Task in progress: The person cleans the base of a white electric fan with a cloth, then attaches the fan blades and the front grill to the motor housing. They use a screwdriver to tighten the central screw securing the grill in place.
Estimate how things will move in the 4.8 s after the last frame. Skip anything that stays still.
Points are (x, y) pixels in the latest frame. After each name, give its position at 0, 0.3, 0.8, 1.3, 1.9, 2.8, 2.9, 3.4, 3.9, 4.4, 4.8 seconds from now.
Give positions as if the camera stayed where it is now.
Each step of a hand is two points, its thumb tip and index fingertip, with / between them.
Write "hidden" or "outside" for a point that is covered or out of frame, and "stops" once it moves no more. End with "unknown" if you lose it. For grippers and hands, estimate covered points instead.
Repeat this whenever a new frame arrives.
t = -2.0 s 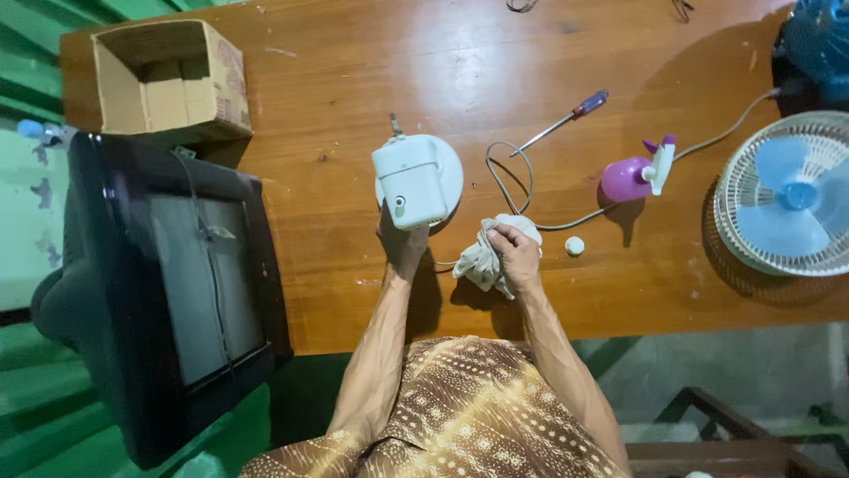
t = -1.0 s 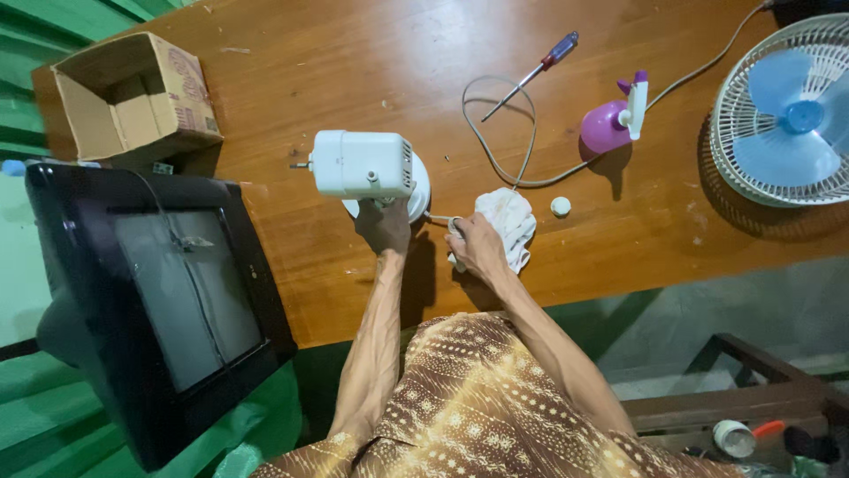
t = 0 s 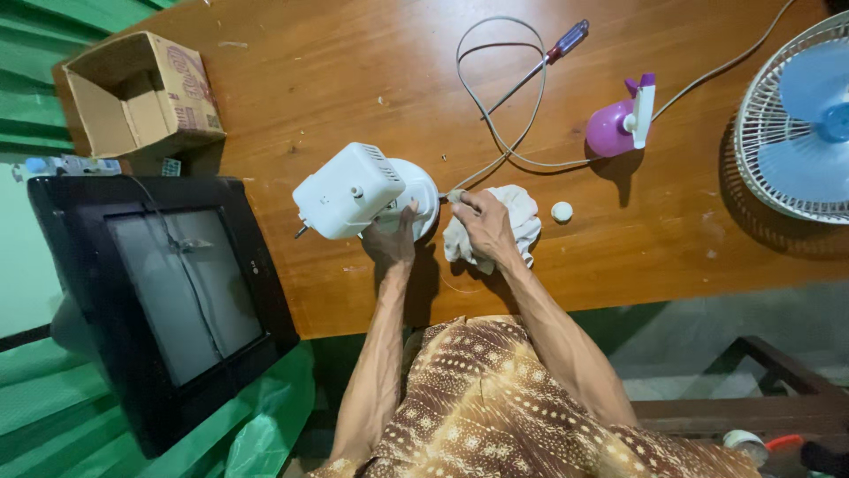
white fan body with round base: (365, 194) (370, 197) (372, 194) (367, 196) (366, 201) (362, 195) (362, 196) (364, 201) (357, 207) (357, 210) (369, 213)
white cleaning cloth: (497, 227) (505, 223) (497, 213) (493, 214) (479, 214) (487, 229) (489, 231) (488, 242) (487, 246) (491, 244) (494, 257)
left hand: (412, 205)/(378, 200) (418, 211)/(396, 196) (414, 208)/(402, 196) (427, 204)/(406, 197) (420, 208)/(410, 201) (422, 203)/(401, 195) (424, 203)/(401, 194) (425, 199)/(397, 190) (424, 197)/(387, 206) (416, 212)/(389, 205) (418, 226)/(415, 212)
right hand: (458, 210)/(462, 200) (438, 197)/(437, 188) (439, 203)/(431, 199) (445, 188)/(437, 177) (428, 190)/(422, 175) (445, 190)/(437, 179) (447, 213)/(440, 198) (444, 221)/(432, 202) (455, 200)/(457, 193) (441, 184)/(441, 175) (434, 233)/(432, 228)

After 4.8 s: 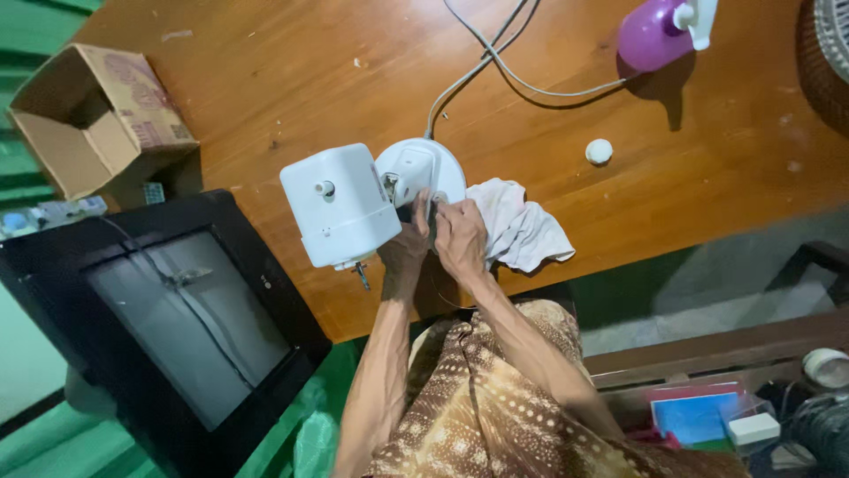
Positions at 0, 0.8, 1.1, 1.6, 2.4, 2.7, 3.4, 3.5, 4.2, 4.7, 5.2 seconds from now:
white fan body with round base: (365, 200) (366, 189) (375, 181) (378, 174) (403, 176) (406, 167) (409, 179) (405, 175) (388, 173) (379, 176) (364, 178)
white cleaning cloth: (515, 226) (527, 236) (525, 235) (512, 238) (520, 252) (517, 246) (517, 239) (522, 234) (516, 234) (513, 229) (512, 223)
left hand: (422, 203)/(416, 189) (436, 193)/(405, 186) (440, 190)/(416, 181) (438, 189)/(419, 178) (444, 231)/(416, 207) (440, 231)/(407, 214) (436, 232)/(413, 213) (438, 228)/(411, 212) (434, 224)/(402, 203) (428, 221)/(400, 196) (422, 218)/(397, 199)
right hand: (441, 210)/(438, 204) (454, 185)/(451, 174) (447, 198)/(444, 199) (442, 228)/(436, 224) (448, 251)/(447, 243) (442, 247)/(443, 240) (468, 178)/(470, 171) (463, 201)/(464, 191) (450, 224)/(449, 215) (451, 203)/(447, 193) (460, 168)/(459, 158)

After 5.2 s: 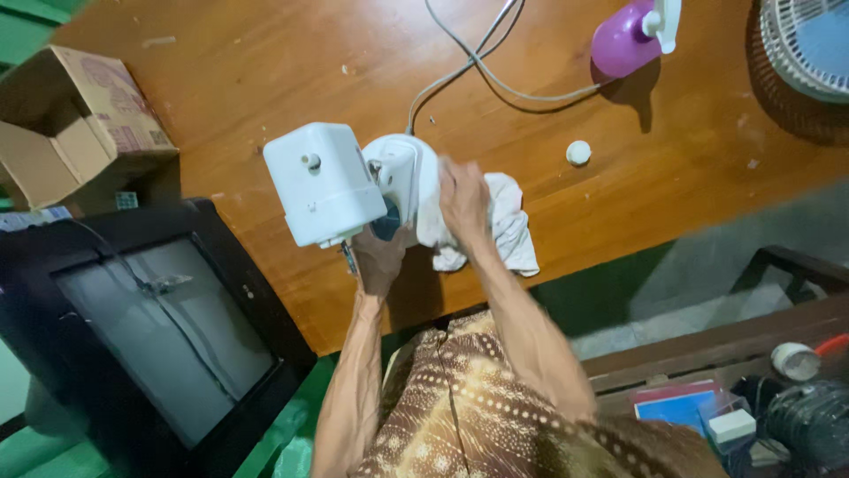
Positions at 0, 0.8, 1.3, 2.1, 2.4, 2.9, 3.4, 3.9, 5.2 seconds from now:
white fan body with round base: (349, 186) (346, 185) (361, 169) (399, 145) (401, 159) (403, 167) (379, 183) (395, 207) (355, 223)
white cleaning cloth: (496, 227) (485, 236) (449, 291) (454, 276) (467, 275) (467, 275) (464, 298) (471, 303) (473, 225)
left hand: (407, 225)/(382, 207) (409, 219)/(380, 201) (416, 220)/(390, 204) (410, 224)/(379, 213) (411, 230)/(369, 208) (415, 191)/(404, 169) (414, 186)/(396, 175) (423, 199)/(417, 203) (373, 205)/(358, 197)
right hand: (444, 174)/(442, 165) (447, 180)/(451, 182) (415, 256)/(413, 257) (420, 208)/(403, 199) (437, 227)/(435, 219) (443, 232)/(448, 215) (451, 241)/(453, 220) (444, 252)/(439, 232) (461, 168)/(447, 147)

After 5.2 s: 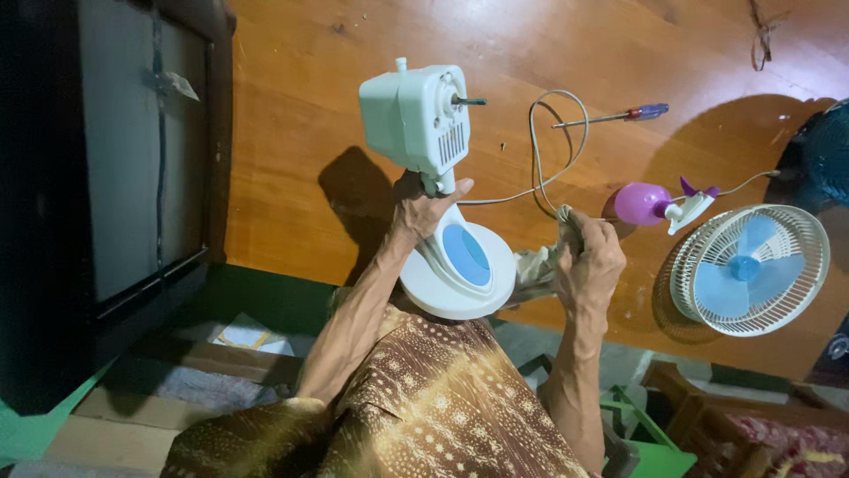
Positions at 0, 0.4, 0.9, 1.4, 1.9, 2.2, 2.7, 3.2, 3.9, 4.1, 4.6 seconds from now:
white fan body with round base: (436, 186) (459, 191) (454, 192) (458, 192) (454, 191) (447, 194) stops
white cleaning cloth: (537, 268) (513, 207) (506, 212) (507, 222) (513, 226) (512, 225) (517, 225) (520, 229) (505, 233) (515, 246) (513, 259)
left hand: (471, 190)/(457, 170) (482, 202)/(469, 184) (475, 203)/(461, 184) (475, 204)/(464, 189) (472, 202)/(463, 187) (470, 202)/(464, 188) (470, 204)/(462, 185) (470, 202)/(464, 190) (468, 199)/(463, 184) (467, 200)/(462, 186) (467, 205)/(462, 194)
right hand: (565, 229)/(571, 209) (473, 240)/(466, 227) (473, 255)/(461, 234) (465, 256)/(456, 239) (471, 265)/(453, 245) (479, 273)/(464, 252) (475, 259)/(464, 244) (481, 257)/(473, 239) (482, 293)/(454, 279) (486, 309)/(467, 294) (481, 313)/(467, 301)

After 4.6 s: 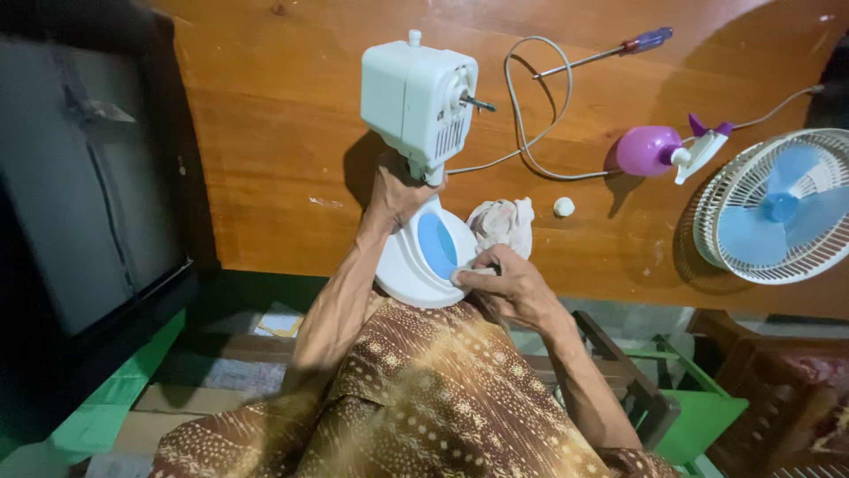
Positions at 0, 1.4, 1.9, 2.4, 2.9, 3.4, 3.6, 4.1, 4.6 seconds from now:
white fan body with round base: (423, 167) (414, 168) (410, 154) (418, 157) (413, 151) (409, 152) (407, 154) (401, 157) (387, 147)
white cleaning cloth: (501, 227) (505, 218) (506, 233) (509, 241) (506, 254) (509, 245) (498, 251) (483, 266) (496, 236)
left hand: (444, 175)/(438, 162) (437, 175)/(432, 170) (437, 163)/(427, 158) (442, 165)/(430, 156) (436, 154)/(424, 155) (429, 152)/(417, 152) (429, 156)/(420, 154) (426, 155)/(423, 152) (409, 133)/(412, 141)
right hand: (474, 288)/(456, 280) (471, 261)/(455, 244) (483, 284)/(463, 273) (471, 296)/(452, 289) (474, 301)/(453, 297) (487, 285)/(473, 275) (502, 260)/(497, 245) (489, 210)/(481, 200) (535, 212)/(532, 195)

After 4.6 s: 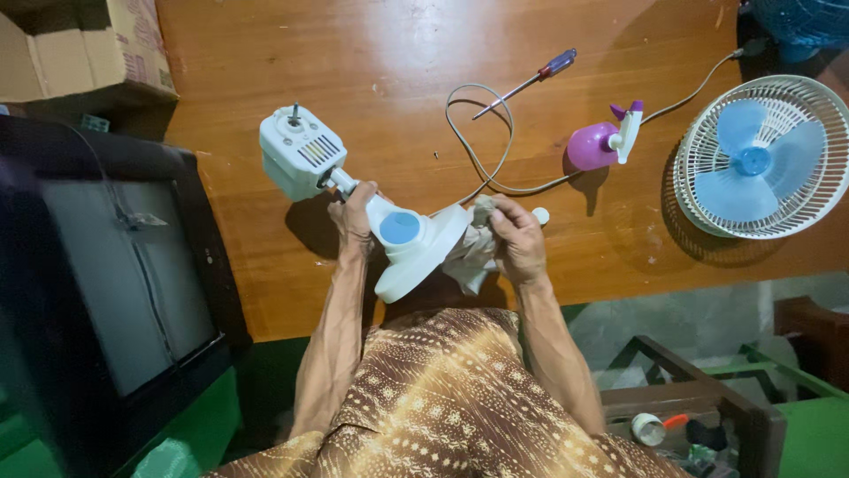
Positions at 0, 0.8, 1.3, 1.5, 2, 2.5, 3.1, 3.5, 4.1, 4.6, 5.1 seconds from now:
white fan body with round base: (356, 199) (316, 188) (329, 192) (330, 191) (330, 192) (342, 175) (349, 186) (355, 188) (370, 178) (374, 178) (385, 196)
white cleaning cloth: (474, 247) (476, 245) (479, 251) (479, 251) (479, 251) (479, 251) (479, 251) (467, 252) (476, 255) (476, 243) (502, 240)
left hand: (368, 183)/(375, 189) (329, 168)/(337, 175) (344, 169)/(351, 177) (342, 169)/(351, 175) (341, 172)/(334, 183) (367, 167)/(347, 153) (368, 191)/(368, 174) (374, 193)/(381, 171) (383, 193)/(367, 178) (384, 185)/(376, 163) (404, 200)/(395, 179)
right hand: (494, 213)/(488, 201) (437, 257)/(444, 252) (420, 241)/(413, 231) (420, 239)/(412, 234) (470, 215)/(439, 218) (434, 212)/(433, 200) (432, 205)/(435, 193) (448, 237)/(454, 221) (467, 238)/(474, 227) (458, 253)/(474, 229) (486, 216)/(499, 195)

